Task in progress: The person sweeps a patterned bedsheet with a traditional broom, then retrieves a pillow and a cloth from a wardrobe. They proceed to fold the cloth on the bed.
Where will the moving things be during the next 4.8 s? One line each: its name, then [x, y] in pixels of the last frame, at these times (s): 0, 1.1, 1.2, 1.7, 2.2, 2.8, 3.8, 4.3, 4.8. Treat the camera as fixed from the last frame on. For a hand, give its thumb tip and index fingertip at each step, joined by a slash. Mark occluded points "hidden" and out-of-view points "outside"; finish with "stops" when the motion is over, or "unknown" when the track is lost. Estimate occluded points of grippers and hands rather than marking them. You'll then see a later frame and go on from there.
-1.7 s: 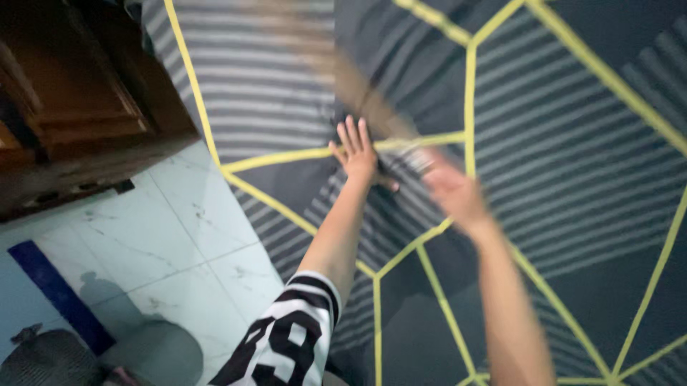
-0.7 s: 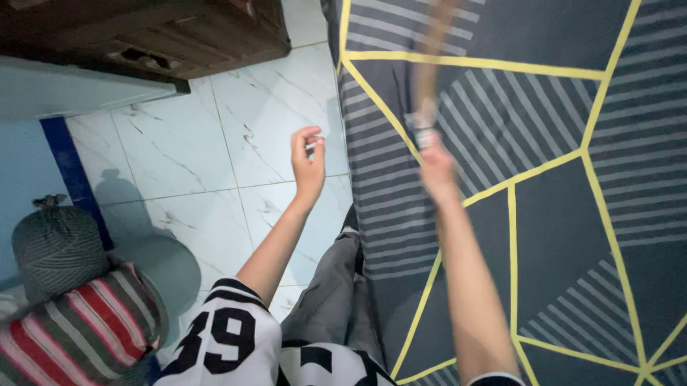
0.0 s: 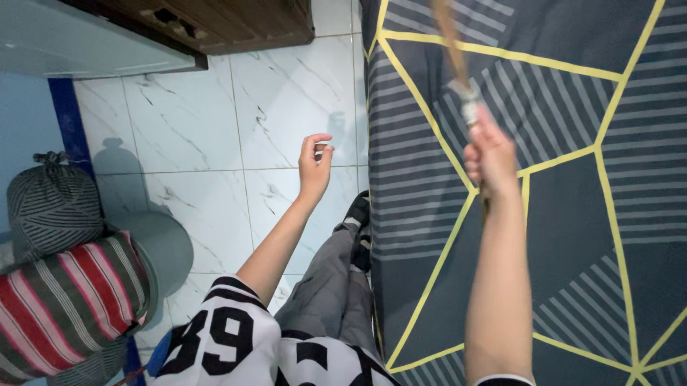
stick broom tied with white string: [469, 105] [481, 85] [488, 97] [469, 154] [402, 172] [457, 191] [445, 198] [447, 197] [455, 209]
single thin broom stick: hidden [420, 23] [420, 23] [423, 50] [339, 69] [523, 137] [602, 223] [610, 229] [620, 227]
left hand: [330, 147]/[329, 139] [388, 89]/[386, 82] [411, 86]/[406, 82] [424, 66]/[417, 64] [354, 128]/[353, 127] [427, 245]/[424, 235] [431, 200]/[436, 211] [438, 200]/[436, 202] [439, 205]/[440, 219]
right hand: [480, 133]/[485, 112] [475, 108]/[491, 87] [480, 120]/[499, 101] [458, 173]/[477, 163] [404, 192]/[413, 175] [449, 224]/[451, 215] [540, 198]/[549, 198] [565, 205]/[576, 207] [563, 207]/[572, 208]

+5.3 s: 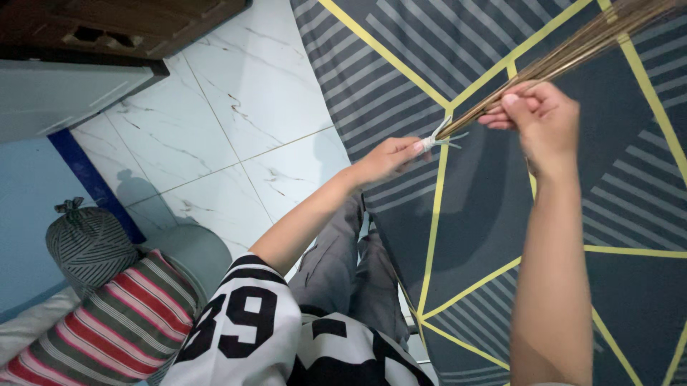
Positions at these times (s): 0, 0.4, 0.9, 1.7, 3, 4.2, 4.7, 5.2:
stick broom tied with white string: [428, 143] [430, 148] [422, 159] [416, 164] outside stops
single thin broom stick: [574, 62] [553, 60] [544, 72] [516, 83] hidden hidden hidden hidden
red, pink and green striped pillow: [113, 327] [113, 327] [113, 327] [113, 327] [113, 327] [113, 327] [116, 325] [134, 300]
left hand: [420, 144]/[428, 160] [426, 151]/[431, 166] [419, 163]/[420, 178] [411, 166]/[416, 181] [372, 173]/[372, 143] outside [163, 361]/[166, 356] [174, 343]/[194, 332]
right hand: [509, 96]/[506, 94] [495, 94]/[494, 96] [491, 104]/[484, 116] [454, 131]/[449, 138] [485, 201]/[494, 190] [78, 353]/[79, 343] [77, 322]/[78, 313] [79, 324]/[83, 310]

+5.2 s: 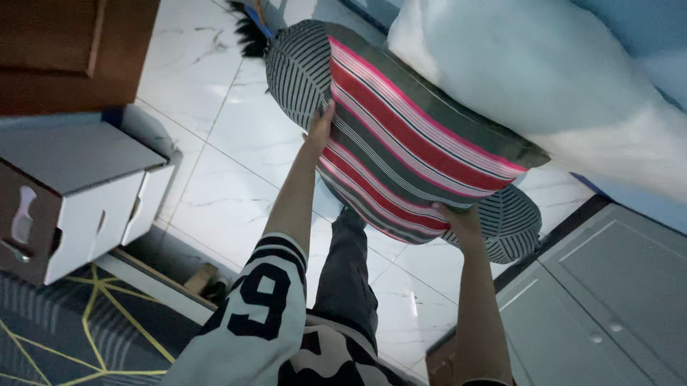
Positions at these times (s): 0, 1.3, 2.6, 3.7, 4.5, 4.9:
red, pink and green striped pillow: [413, 145] [198, 276] outside outside outside outside
left hand: [331, 103]/[322, 105] outside/[168, 351] outside outside outside outside
right hand: [435, 206]/[451, 183] [203, 290]/[189, 263] outside outside outside/[176, 383] [165, 382]/[173, 378]

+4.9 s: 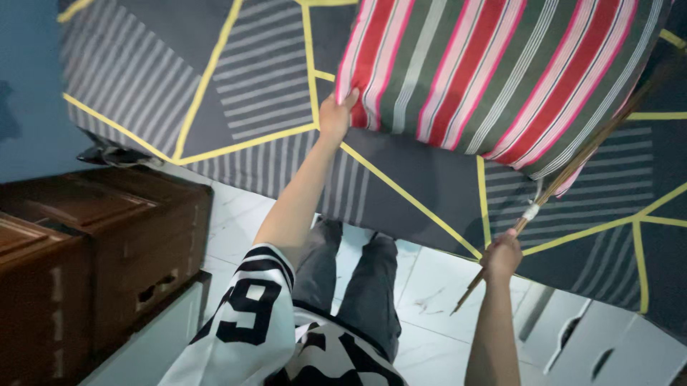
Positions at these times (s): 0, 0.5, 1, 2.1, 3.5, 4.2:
stick broom tied with white string: [529, 213] [507, 183] [512, 197] [303, 139] hidden hidden
red, pink and green striped pillow: [499, 70] outside [426, 55] [418, 56] hidden hidden
left hand: [356, 91]/[350, 92] outside [374, 137]/[354, 99] [287, 181]/[284, 177] outside outside
right hand: [513, 228]/[498, 240] [493, 193]/[481, 211] [487, 215]/[476, 222] [347, 168]/[349, 178] outside outside

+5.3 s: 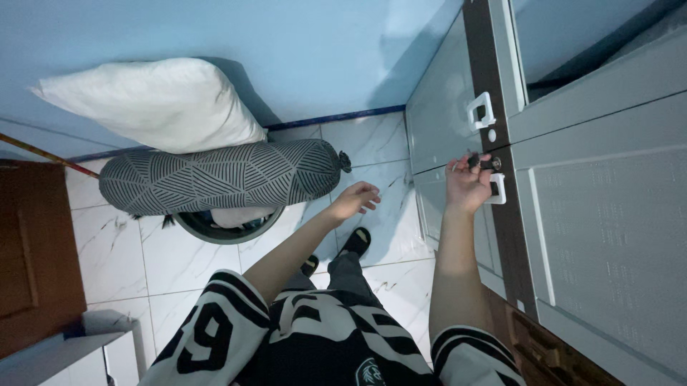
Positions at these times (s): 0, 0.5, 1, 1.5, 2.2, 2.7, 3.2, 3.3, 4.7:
grey wardrobe door: [580, 220] [588, 223] [559, 231] [526, 346] outside outside outside outside outside
left hand: [375, 194]/[377, 193] [369, 195]/[371, 196] [396, 190]/[405, 179] [374, 289]/[419, 275] [530, 302]/[577, 303] [638, 230]/[680, 222] outside outside [371, 183]/[395, 164]
right hand: [491, 165]/[485, 158] [461, 183]/[490, 178] [455, 215]/[475, 206] outside unknown

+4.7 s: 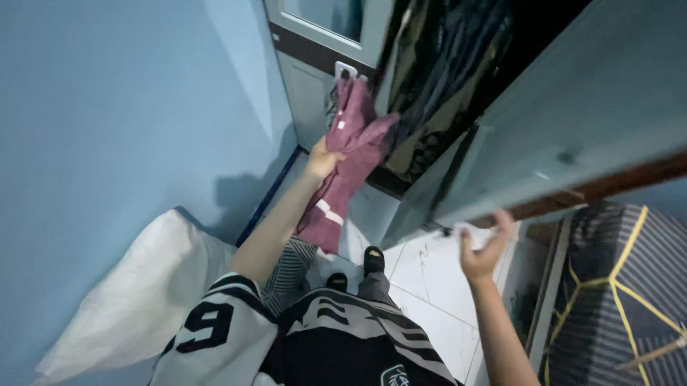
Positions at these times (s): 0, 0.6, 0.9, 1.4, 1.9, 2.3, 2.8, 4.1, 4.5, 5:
grey wardrobe door: [526, 150] [457, 82] [451, 78] [446, 77] [446, 77] [446, 77] [446, 77] hidden hidden hidden
small key with black head: [444, 231] [444, 231] [379, 85] [381, 83] [379, 85] [379, 85] hidden hidden hidden hidden
mauve cloth with white lines: [346, 161] [320, 172] [332, 169] [339, 162] [338, 159] [381, 175] [521, 258] outside outside outside
grey line-patterned cloth: [332, 105] [296, 129] [308, 135] [316, 134] [311, 133] [361, 136] [550, 211] outside outside outside
left hand: [343, 156]/[342, 133] [315, 180]/[307, 159] [327, 182]/[319, 166] [335, 178]/[327, 163] [335, 176]/[326, 165] [363, 193]/[362, 176] [492, 253]/[508, 238] outside outside outside
right hand: [463, 226]/[495, 209] [369, 142]/[379, 139] [376, 113]/[387, 120] [381, 112]/[385, 116] [387, 104]/[374, 110] [406, 176]/[406, 167] [535, 297]/[536, 283] outside outside outside

